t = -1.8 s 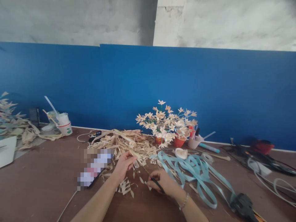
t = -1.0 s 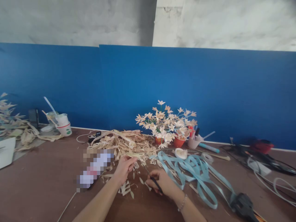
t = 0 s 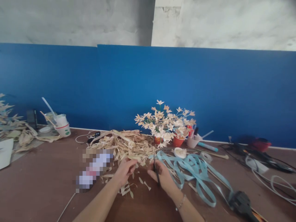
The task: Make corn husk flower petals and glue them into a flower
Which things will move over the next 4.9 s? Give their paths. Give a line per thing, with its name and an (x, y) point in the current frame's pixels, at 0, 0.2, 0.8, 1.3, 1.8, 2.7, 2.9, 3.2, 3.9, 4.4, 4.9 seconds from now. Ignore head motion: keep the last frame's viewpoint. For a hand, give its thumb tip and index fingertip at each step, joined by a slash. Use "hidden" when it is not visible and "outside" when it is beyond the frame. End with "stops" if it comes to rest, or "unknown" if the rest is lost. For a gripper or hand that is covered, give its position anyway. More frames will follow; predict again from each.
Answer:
black-handled scissors: (155, 166) (154, 168) (155, 167) (153, 170) (150, 176) (150, 176) (150, 176) (151, 176) (158, 166) (153, 170) (151, 173)
pale corn husk strip: (138, 162) (144, 167) (144, 167) (140, 158) (137, 154) (144, 164) (144, 165) (145, 165) (148, 167) (138, 157) (143, 163)
left hand: (139, 160)/(133, 166) (142, 166)/(137, 169) (144, 167)/(139, 167) (138, 158)/(133, 163) (136, 156)/(133, 160) (144, 164)/(137, 170) (144, 164)/(137, 170) (144, 164)/(137, 169) (145, 165)/(138, 170) (135, 154)/(135, 158) (142, 159)/(143, 164)
right hand: (148, 172)/(151, 168) (147, 169)/(150, 166) (147, 171)/(151, 167) (149, 173)/(148, 170) (146, 180)/(145, 179) (143, 178)/(147, 178) (144, 178)/(147, 177) (144, 178)/(147, 177) (150, 167)/(153, 162) (149, 173)/(149, 168) (143, 172)/(144, 172)

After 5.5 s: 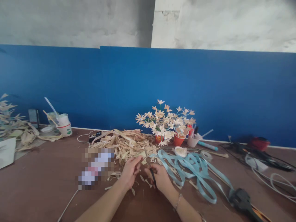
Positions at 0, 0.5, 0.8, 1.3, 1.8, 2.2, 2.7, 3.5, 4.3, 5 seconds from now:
black-handled scissors: (151, 170) (154, 167) (157, 162) (157, 164) (151, 173) (149, 174) (149, 173) (149, 174) (150, 178) (149, 181)
pale corn husk strip: (143, 159) (144, 165) (146, 166) (148, 166) (139, 158) (140, 160) (139, 158) (138, 157) (137, 160) (135, 159)
left hand: (142, 156)/(141, 162) (147, 169)/(147, 170) (148, 168)/(145, 169) (149, 164)/(146, 167) (140, 153)/(136, 160) (141, 154)/(138, 161) (140, 152)/(136, 157) (138, 151)/(140, 153) (140, 153)/(141, 158) (135, 152)/(133, 161)
right hand: (143, 170)/(148, 174) (145, 170)/(149, 163) (149, 166)/(152, 163) (149, 166)/(153, 162) (144, 175)/(147, 173) (141, 176)/(146, 177) (141, 175)/(146, 178) (142, 177)/(146, 180) (144, 182)/(147, 186) (145, 187)/(147, 187)

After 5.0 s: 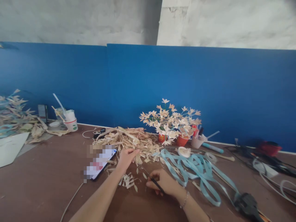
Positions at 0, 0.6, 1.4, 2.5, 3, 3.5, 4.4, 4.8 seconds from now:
black-handled scissors: (152, 179) (152, 180) (153, 176) (154, 175) (156, 175) (157, 171) stops
pale corn husk strip: (138, 157) (139, 157) (139, 156) (140, 156) (140, 157) (141, 152) (144, 157) (150, 162)
left hand: (139, 150)/(136, 159) (140, 151)/(136, 160) (139, 150)/(135, 155) (141, 150)/(138, 154) (143, 152)/(140, 154) (139, 150)/(136, 151) (144, 154)/(141, 155) (152, 163)/(150, 162)
right hand: (147, 185)/(149, 185) (147, 184)/(149, 185) (147, 180)/(151, 183) (146, 178)/(150, 180) (148, 178)/(150, 179) (150, 174)/(152, 174) (154, 172)/(152, 167) (149, 170)/(150, 164)

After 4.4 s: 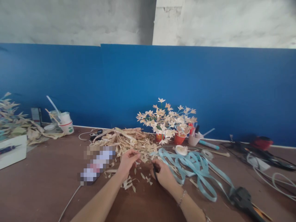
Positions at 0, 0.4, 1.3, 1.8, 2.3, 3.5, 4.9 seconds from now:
black-handled scissors: (154, 167) (154, 168) (157, 162) (154, 171) (152, 171) (152, 171) (151, 177)
pale corn husk strip: (142, 157) (148, 162) (140, 156) (138, 152) (142, 158) (141, 157) (138, 158)
left hand: (141, 154)/(139, 155) (150, 163)/(147, 162) (142, 154)/(141, 160) (138, 150)/(138, 152) (143, 154)/(142, 157) (140, 153)/(138, 157) (139, 154)/(138, 156)
right hand: (152, 171)/(150, 166) (147, 170)/(148, 164) (149, 166)/(151, 161) (145, 172)/(147, 174) (145, 174)/(147, 175) (144, 174)/(148, 178) (146, 181)/(148, 183)

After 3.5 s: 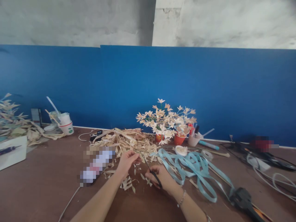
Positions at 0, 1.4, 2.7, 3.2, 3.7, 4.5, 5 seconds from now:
black-handled scissors: (152, 172) (151, 178) (157, 163) (156, 165) (157, 162) (155, 162) hidden
small corn husk petal: hidden hidden (142, 177) (141, 176) (145, 164) (149, 165) (149, 165)
left hand: (140, 154)/(138, 158) (139, 155)/(138, 156) (137, 160)/(139, 160) (140, 176)/(142, 177) (143, 165)/(146, 164) (145, 168)/(147, 169) (146, 166)/(147, 169)
right hand: (144, 174)/(148, 178) (146, 182)/(147, 184) (159, 167)/(158, 160) (155, 171)/(158, 165) (157, 169)/(160, 159) (152, 166)/(150, 169) (152, 166)/(150, 168)

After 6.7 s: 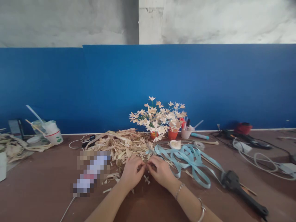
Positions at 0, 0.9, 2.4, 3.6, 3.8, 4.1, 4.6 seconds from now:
left hand: (144, 166)/(145, 169) (142, 162)/(143, 166) (139, 161)/(140, 164) (145, 168)/(147, 170) (143, 164)/(145, 166) (143, 164)/(145, 168) (143, 165)/(145, 169)
right hand: (150, 165)/(148, 167) (153, 161)/(150, 157) (153, 164)/(147, 163) (150, 165)/(148, 168) (151, 160)/(148, 162) (150, 163)/(150, 167) (150, 165)/(148, 167)

